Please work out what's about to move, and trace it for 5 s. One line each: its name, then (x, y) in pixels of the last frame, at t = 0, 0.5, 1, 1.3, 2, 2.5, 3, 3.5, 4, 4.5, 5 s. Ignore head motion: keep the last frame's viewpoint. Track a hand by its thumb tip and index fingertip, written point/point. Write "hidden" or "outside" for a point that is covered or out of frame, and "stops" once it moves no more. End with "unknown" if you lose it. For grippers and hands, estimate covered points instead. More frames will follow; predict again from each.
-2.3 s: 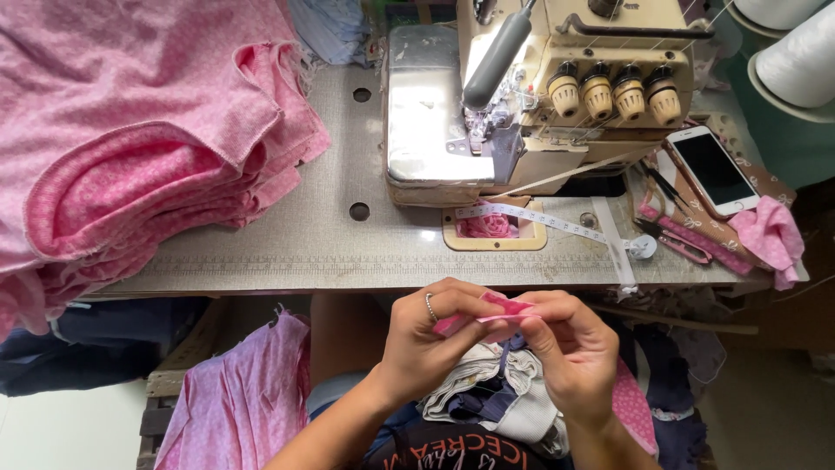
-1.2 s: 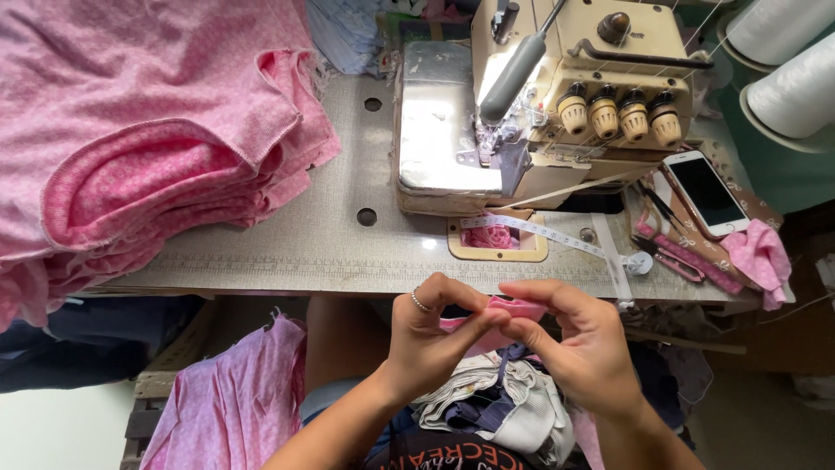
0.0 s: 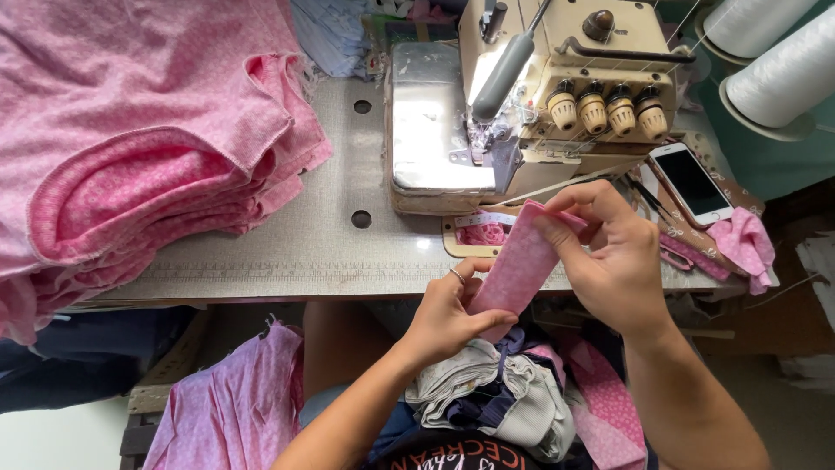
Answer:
pink floral fabric strip: (519, 265) (536, 259) (535, 266) (469, 284) (433, 278) (408, 277) (402, 280) (399, 281) (403, 282) (400, 282) (399, 169)
left hand: (516, 320)/(503, 272) (508, 331)/(500, 287) (467, 336)/(465, 309) (384, 294)/(376, 285) (333, 278)/(322, 286) (314, 276)/(310, 279) (316, 281)/(312, 279) (313, 283)/(306, 286) (313, 286)/(304, 290) (312, 282)/(305, 286) (294, 145)/(281, 142)
right hand: (538, 220)/(549, 213) (569, 197)/(585, 187) (613, 204)/(617, 189) (562, 277)/(543, 267) (508, 265)/(518, 257) (481, 264)/(481, 263) (476, 271)/(481, 272) (475, 273)/(479, 260) (482, 271)/(484, 267) (483, 268)/(483, 270) (488, 167)/(490, 169)

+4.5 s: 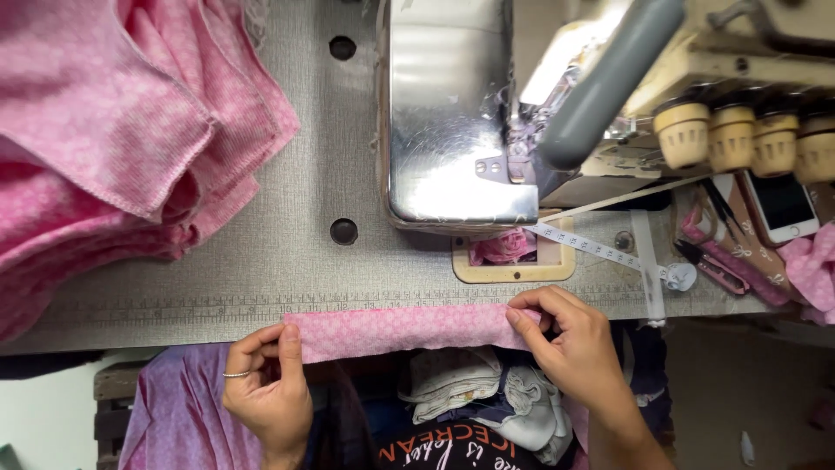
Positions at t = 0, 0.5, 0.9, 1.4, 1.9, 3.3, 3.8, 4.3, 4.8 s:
pink floral fabric strip: (404, 329) (417, 236) (463, 218) (468, 207) (477, 194) (541, 373) (467, 423) (458, 431) (454, 429)
left hand: (290, 327)/(280, 330) (234, 214)/(208, 210) (541, 279)/(542, 244) (549, 262)/(548, 214) (541, 269)/(525, 209) (556, 412)/(514, 408) (441, 447)/(450, 445) (453, 435)/(458, 424) (466, 423)/(464, 412)
right hand: (512, 314)/(511, 315) (552, 220)/(553, 222) (548, 209)/(544, 208) (554, 184)/(555, 184) (561, 210)/(572, 196) (556, 372)/(538, 356) (511, 407)/(508, 418) (471, 437)/(475, 443) (475, 441)/(474, 438)

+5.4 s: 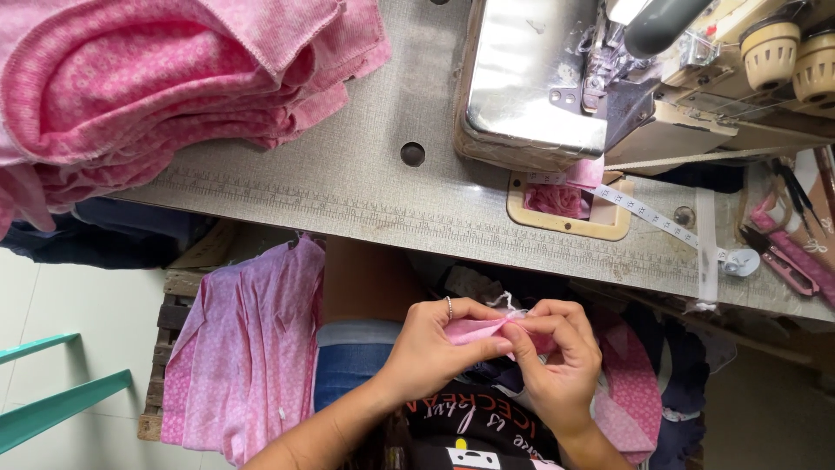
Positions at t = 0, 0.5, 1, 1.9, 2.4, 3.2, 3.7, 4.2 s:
pink floral fabric strip: (485, 332) (473, 335) (473, 328) (501, 333) (587, 329) (573, 364) (425, 419) (517, 419)
pink floral shirt: (245, 350) (245, 350) (245, 350) (245, 350) (245, 350) (259, 362) (178, 403) (378, 407)
left hand: (511, 343)/(508, 322) (498, 344)/(498, 340) (493, 336)/(492, 332) (470, 327)/(503, 398) (455, 383)/(455, 345) (313, 256)/(314, 247) (355, 390)/(351, 381) (404, 352)/(409, 349)
right hand: (511, 325)/(515, 326) (492, 371)/(477, 292) (491, 347)/(484, 337) (561, 297)/(563, 293) (727, 301)/(715, 340) (671, 382)/(645, 378) (394, 434)/(392, 432) (512, 424)/(509, 410)

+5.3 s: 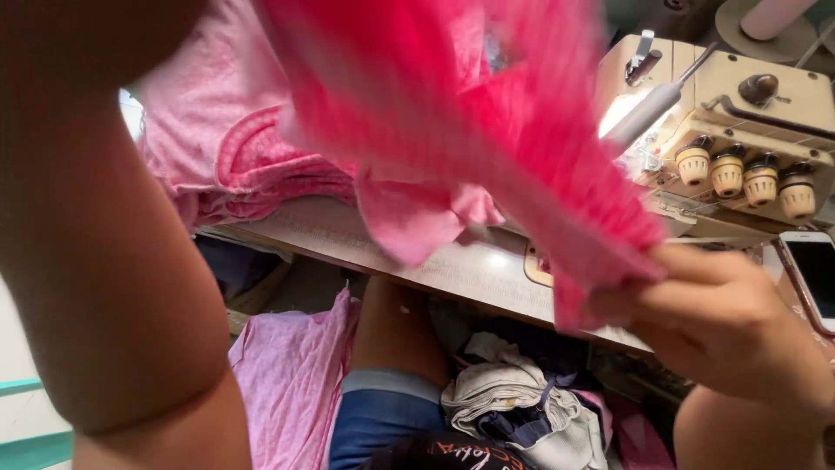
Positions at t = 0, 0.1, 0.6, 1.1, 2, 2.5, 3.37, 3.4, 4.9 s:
pink floral fabric strip: (574, 303) (593, 354) (562, 314) (512, 284) (485, 243) (486, 244) (494, 246) (494, 246) (569, 237)
pink floral shirt: (457, 124) (478, 222) (464, 245) (452, 225) (458, 208) (473, 211) (486, 200) (487, 199) (498, 214)
right hand: (608, 313)/(595, 310) (616, 356)/(601, 363) (569, 301)/(556, 306) (536, 285)/(533, 282) (492, 257)/(493, 255) (492, 250)/(490, 249) (500, 255)/(495, 248) (500, 254)/(496, 249) (580, 236)/(598, 233)

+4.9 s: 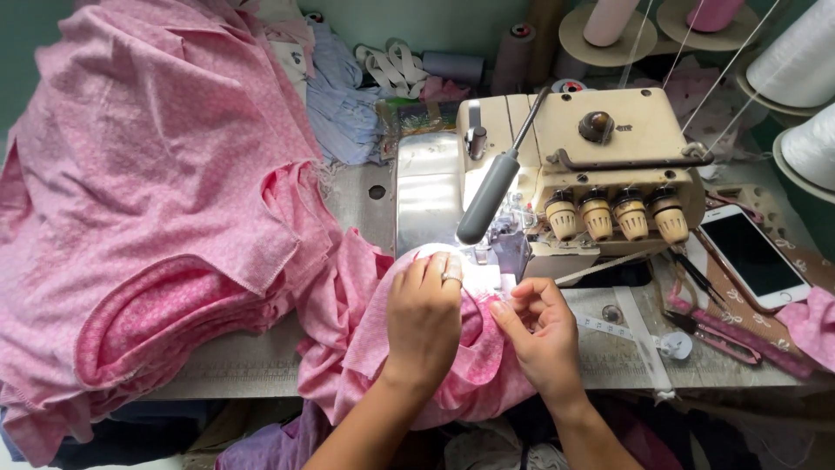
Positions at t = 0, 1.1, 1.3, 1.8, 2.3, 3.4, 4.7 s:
pink floral fabric strip: (480, 313) (460, 304) (458, 304) (434, 297) (448, 356) (461, 345) (435, 343)
pink floral shirt: (385, 333) (404, 315) (400, 314) (403, 309) (388, 321) stops
left hand: (449, 270)/(451, 275) (453, 226)/(465, 212) (452, 220)/(463, 207) (402, 276)/(394, 279) (427, 367)/(433, 371) (445, 327)/(463, 302) (430, 357)/(440, 316)
right hand: (495, 303)/(513, 293) (486, 275)/(504, 274) (486, 272)/(503, 272) (441, 327)/(459, 297) (431, 415)/(428, 414) (464, 410)/(468, 407) (477, 425)/(481, 388)

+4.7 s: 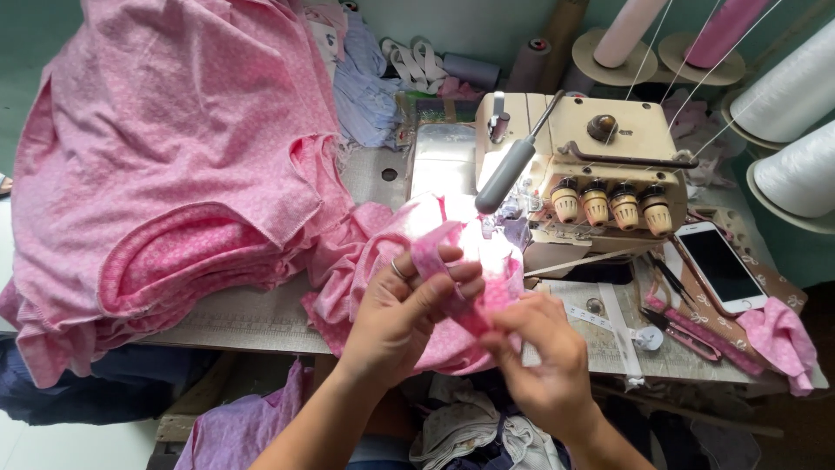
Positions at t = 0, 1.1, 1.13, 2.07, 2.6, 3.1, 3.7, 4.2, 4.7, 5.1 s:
pink floral fabric strip: (450, 277) (487, 318) (488, 317) (482, 318) (490, 314) (483, 310) (491, 324) (487, 320) (499, 305) (490, 296)
pink floral shirt: (391, 268) (391, 268) (391, 268) (391, 268) (391, 268) (391, 268) (391, 268) (391, 268) (404, 265) (401, 287)
left hand: (447, 284)/(456, 255) (472, 309)/(507, 312) (472, 316)/(507, 310) (464, 297)/(476, 287) (491, 317)/(483, 319) (461, 236)/(443, 261) (488, 303)/(471, 321) (492, 331)/(486, 342) (457, 324)/(455, 297) (461, 409)/(452, 399)
right hand: (480, 346)/(485, 320) (468, 408)/(488, 402) (471, 406)/(491, 403) (466, 398)/(482, 391) (488, 400)/(500, 393) (482, 392)/(496, 403) (486, 413)/(498, 418) (479, 404)/(498, 414) (502, 415)/(511, 397) (481, 411)/(479, 347)

